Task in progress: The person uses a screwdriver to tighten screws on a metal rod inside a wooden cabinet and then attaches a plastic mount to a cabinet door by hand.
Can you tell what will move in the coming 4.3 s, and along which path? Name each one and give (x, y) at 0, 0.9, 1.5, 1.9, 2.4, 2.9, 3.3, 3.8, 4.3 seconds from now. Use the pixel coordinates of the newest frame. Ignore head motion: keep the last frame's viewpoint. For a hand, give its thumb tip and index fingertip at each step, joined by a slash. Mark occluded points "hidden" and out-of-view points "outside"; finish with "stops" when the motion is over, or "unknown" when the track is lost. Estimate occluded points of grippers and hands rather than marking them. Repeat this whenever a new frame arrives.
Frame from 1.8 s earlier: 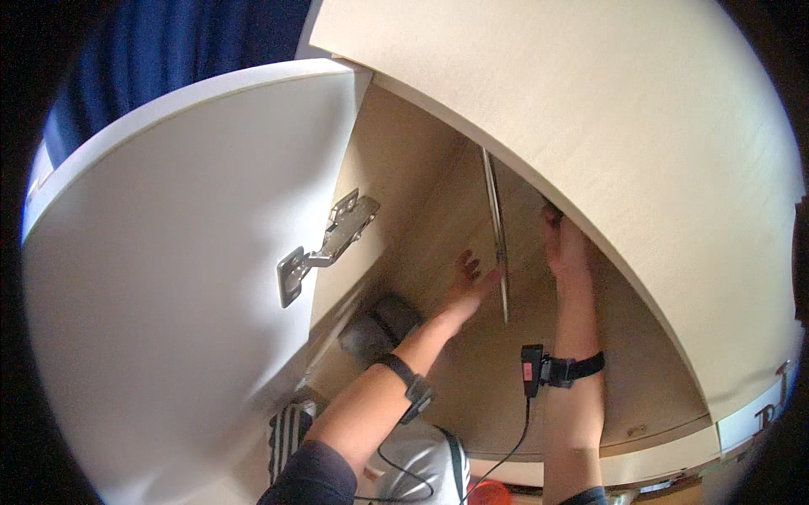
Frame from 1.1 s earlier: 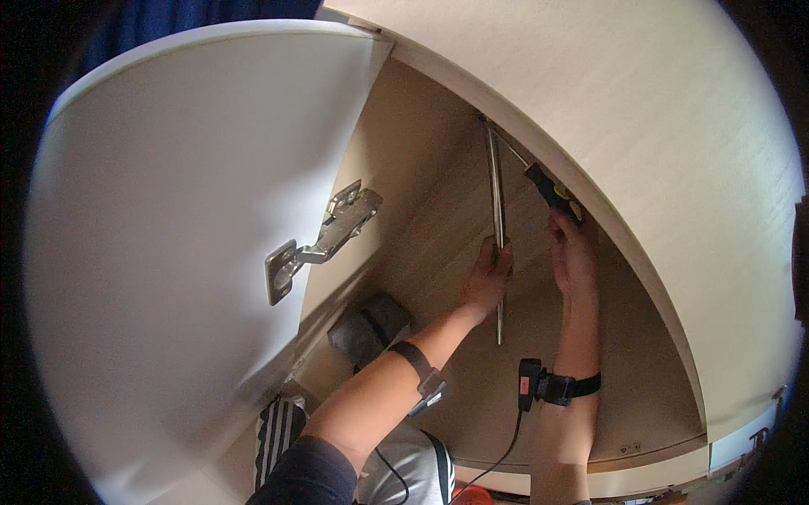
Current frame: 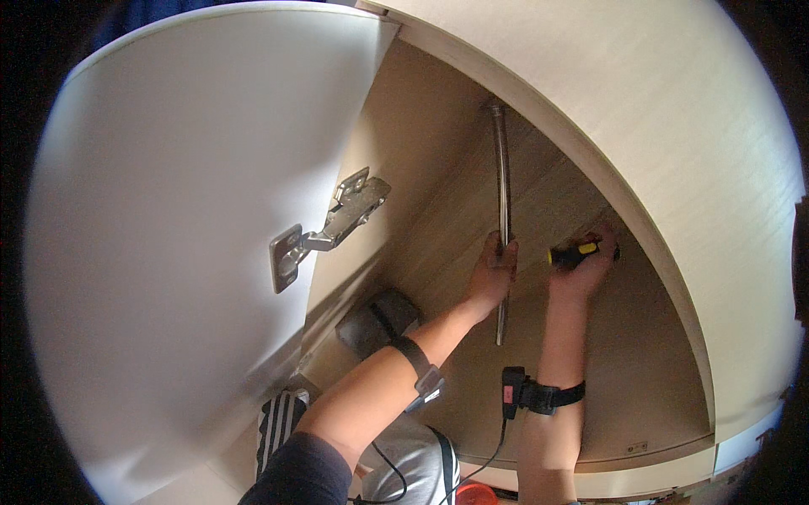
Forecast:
black and yellow screwdriver: (575, 254) hidden hidden (495, 118) (511, 129) (507, 498) outside outside outside
chrome metal rod: (504, 227) (495, 228) (500, 232) (492, 237) (490, 257) hidden hidden hidden hidden
round metal rod bracket: (496, 106) (487, 115) (497, 121) (500, 164) (499, 279) (466, 493) outside outside outside
left hand: (514, 246)/(512, 244) (502, 250)/(503, 244) (505, 254)/(508, 251) (499, 256)/(500, 251) (497, 278)/(497, 275) (432, 480)/(431, 453) unknown
right hand: (603, 230)/(594, 226) (483, 103)/(496, 95) (491, 111)/(504, 104) (487, 111)/(500, 104) (501, 130)/(516, 128) (469, 476)/(491, 477) outside outside outside

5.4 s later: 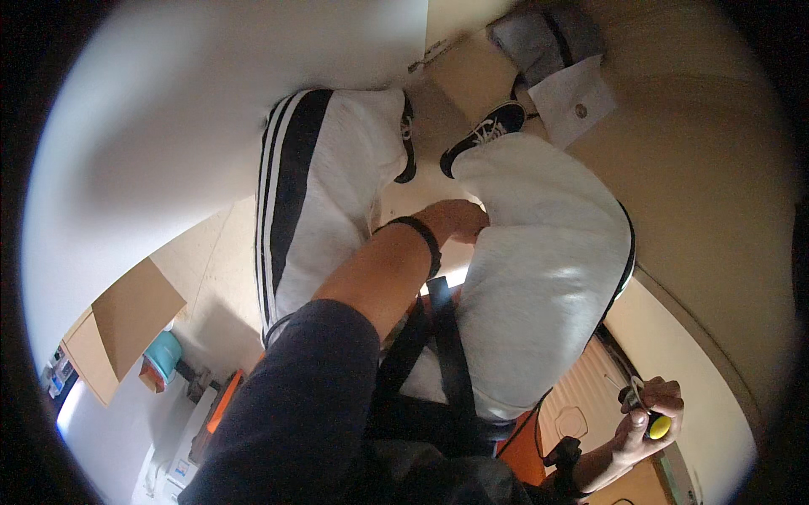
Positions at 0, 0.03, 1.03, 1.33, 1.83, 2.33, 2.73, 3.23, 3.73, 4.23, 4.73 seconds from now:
black and yellow screwdriver: (652, 423) (651, 422) (634, 432) (617, 419) (596, 451) (599, 439) (572, 420) (558, 410) (572, 374) hidden hidden
round metal rod bracket: (631, 395) (631, 393) (617, 411) (599, 393) (565, 442) (575, 436) (555, 419) (533, 400) (509, 353) (612, 293) (636, 293)
small silver screw: hidden hidden hidden hidden hidden hidden hidden hidden hidden (53, 349) (52, 290)
left hand: (481, 242)/(485, 232) (476, 239)/(480, 230) (533, 122)/(539, 120) (609, 379)/(624, 348) (551, 458)/(582, 438) (555, 454)/(587, 443) (532, 425)/(563, 413) (514, 404)/(525, 401) (435, 504)/outside (52, 353)/(51, 345) (50, 293)/(53, 292)
right hand: (633, 416)/(649, 401) (632, 417)/(648, 402) (609, 419)/(624, 413) (586, 406)/(607, 399) (555, 451)/(570, 429) (571, 422)/(582, 411) (569, 394)/(561, 380) (551, 383)/(544, 370) (531, 362)/(545, 352) (637, 297)/(631, 301) (664, 308)/(650, 315)

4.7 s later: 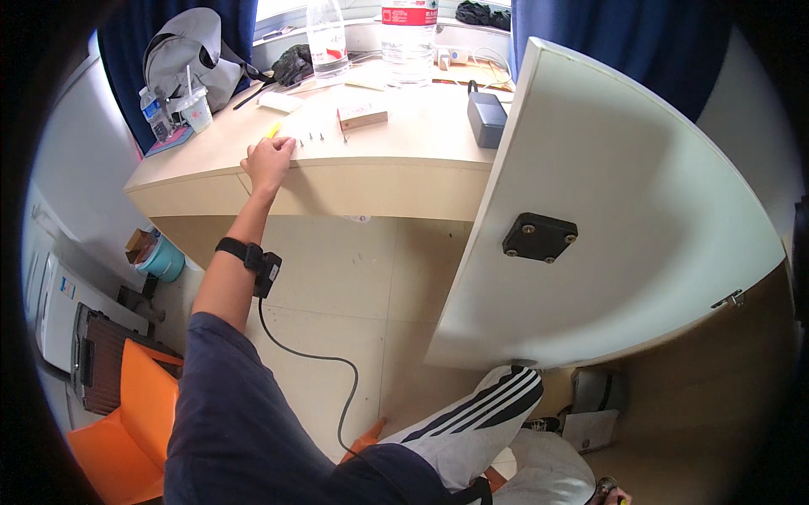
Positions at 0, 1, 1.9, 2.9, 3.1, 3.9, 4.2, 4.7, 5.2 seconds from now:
black and yellow screwdriver: hidden (567, 458) (621, 420) (497, 482) (515, 495) (641, 455) (635, 460) (624, 497) (619, 485)
white cabinet door: (607, 227) (607, 227) (607, 227) (607, 227) (607, 227) (607, 227) (602, 257) (634, 292) (651, 300)
left hand: (293, 143)/(288, 145) (320, 356)/(316, 356) (300, 385)/(303, 384) (382, 454)/(394, 451) (419, 469)/(430, 465) (524, 17)/(527, 22) (591, 70)/(615, 92) (660, 184)/(665, 172) (639, 248)/(688, 172)
right hand: (614, 492)/(607, 496) (580, 448)/(578, 449) (636, 450)/(634, 437) (560, 480)/(557, 469) (558, 485)/(550, 478) (638, 494)/(638, 466) outside/(659, 471) outside outside

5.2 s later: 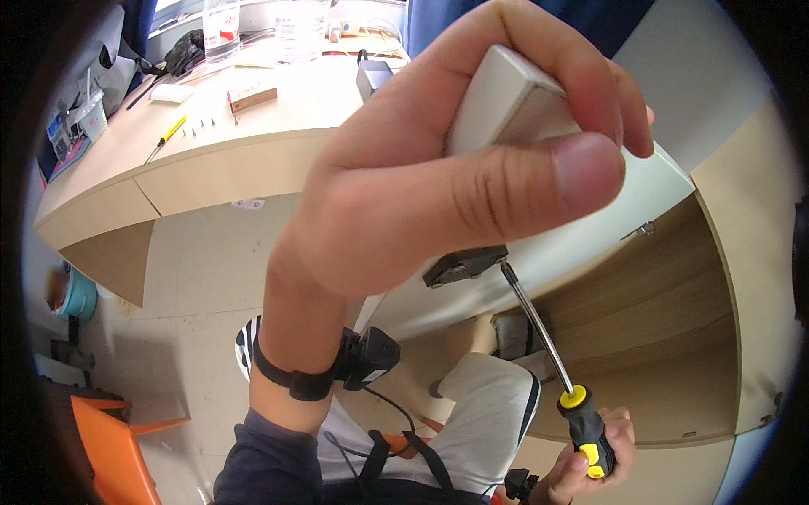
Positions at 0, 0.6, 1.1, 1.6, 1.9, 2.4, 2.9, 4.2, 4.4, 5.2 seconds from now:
black and yellow screwdriver: (575, 403) (567, 414) (612, 480) (626, 498) (627, 493) (584, 441) (610, 415) (573, 402) (566, 427) (569, 435)
white cabinet door: (556, 234) (533, 187) (586, 309) (574, 319) (552, 313) (552, 313) (497, 194) (544, 214) stops
bunch of black keys: hidden hidden (506, 292) (512, 333) (484, 302) (316, 105) (303, 93) stops
left hand: (535, 147)/(576, 99) (437, 266)/(448, 149) (464, 379)/(490, 281) (497, 373)/(542, 308) (498, 329)/(518, 318) (330, 106)/(321, 108) (397, 230)/(422, 205) (431, 307)/(436, 265) stops
right hand: (562, 464)/(604, 426) outside/(605, 447) outside/(643, 496) outside/(642, 502) outside/(636, 488) (615, 500)/(623, 454) (630, 476)/(631, 436) (581, 469)/(607, 431) outside/(606, 459) (546, 501)/(591, 465)

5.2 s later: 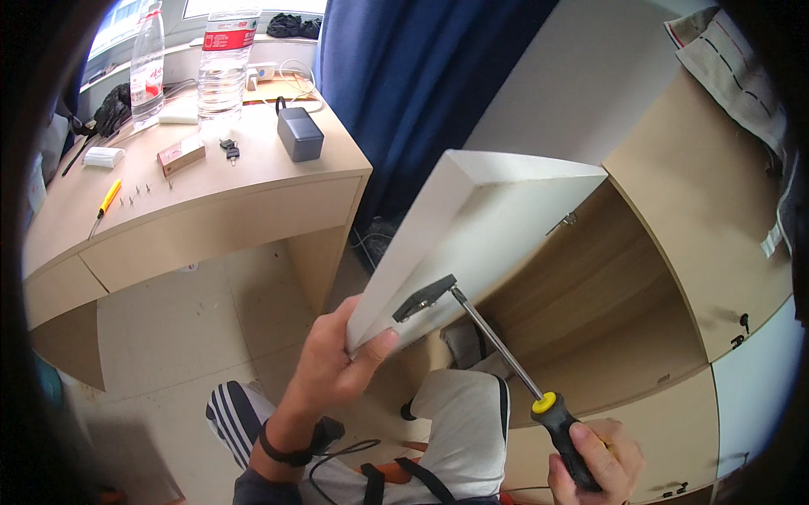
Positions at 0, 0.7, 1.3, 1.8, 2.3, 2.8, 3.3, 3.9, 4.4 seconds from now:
black and yellow screwdriver: (546, 407) (555, 407) (543, 406) (547, 406) (545, 410) (546, 396) (536, 387) (544, 388) (543, 395)
white cabinet door: (474, 234) (472, 235) (464, 229) (468, 228) (468, 227) (463, 220) (461, 209) (464, 225) (452, 235)
small brass-coloured screw: (453, 287) (453, 289) (446, 282) (448, 282) (448, 281) (443, 277) (436, 265) (447, 280) (442, 291)
left hand: (392, 337)/(388, 302) (392, 334)/(387, 310) (387, 330)/(380, 308) (388, 330)/(382, 303) (389, 327)/(382, 302) (400, 324)/(381, 286) (414, 279)/(382, 257) (419, 292)/(388, 274) (419, 303)/(386, 281)
right hand: (550, 465)/(575, 423) (569, 471)/(602, 434) (578, 482)/(603, 410) outside/(599, 427) (551, 495)/(617, 447) (566, 500)/(629, 437) (588, 462)/(673, 438) (583, 477)/(674, 426) (604, 467)/(649, 427)

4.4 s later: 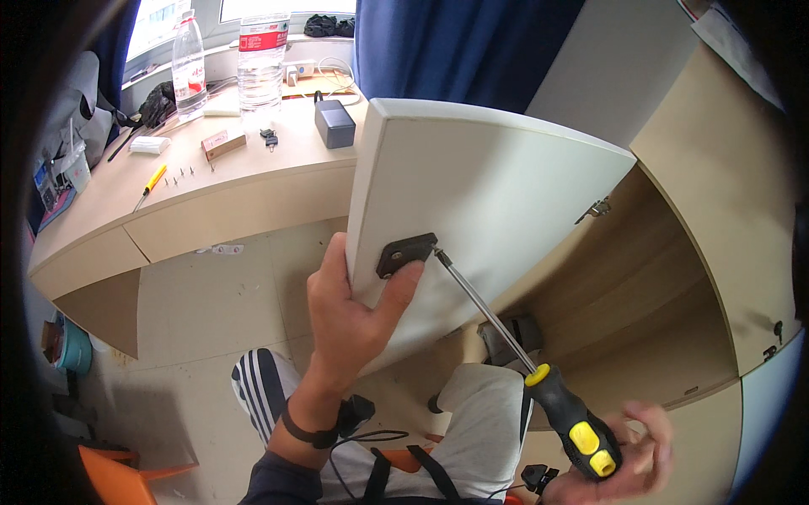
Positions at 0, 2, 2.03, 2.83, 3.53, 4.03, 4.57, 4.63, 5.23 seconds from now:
black and yellow screwdriver: (540, 379) (552, 402) (553, 400) (529, 392) (543, 352) (536, 381) (534, 371) (533, 369) (469, 413)
white cabinet door: (468, 208) (461, 205) (461, 205) (461, 205) (460, 190) (476, 184) (496, 186) (497, 186) (514, 204)
small brass-coloured screw: (435, 250) hidden hidden hidden (247, 155) stops
left hand: (420, 267)/(392, 244) (320, 175)/(314, 161) (306, 169)/(304, 158) (251, 155)/(253, 156) (374, 198)/(362, 154) (409, 235)/(379, 202) (421, 260)/(390, 223) (421, 260)/(390, 224) (432, 287)/(403, 241)
right hand: (593, 478)/(657, 439) (608, 429)/(634, 410) (607, 425)/(632, 407) (586, 410)/(605, 390) (575, 423)/(582, 381) (544, 445)/(583, 406) (540, 444)/(580, 410) (540, 443)/(578, 408) outside/(539, 465)

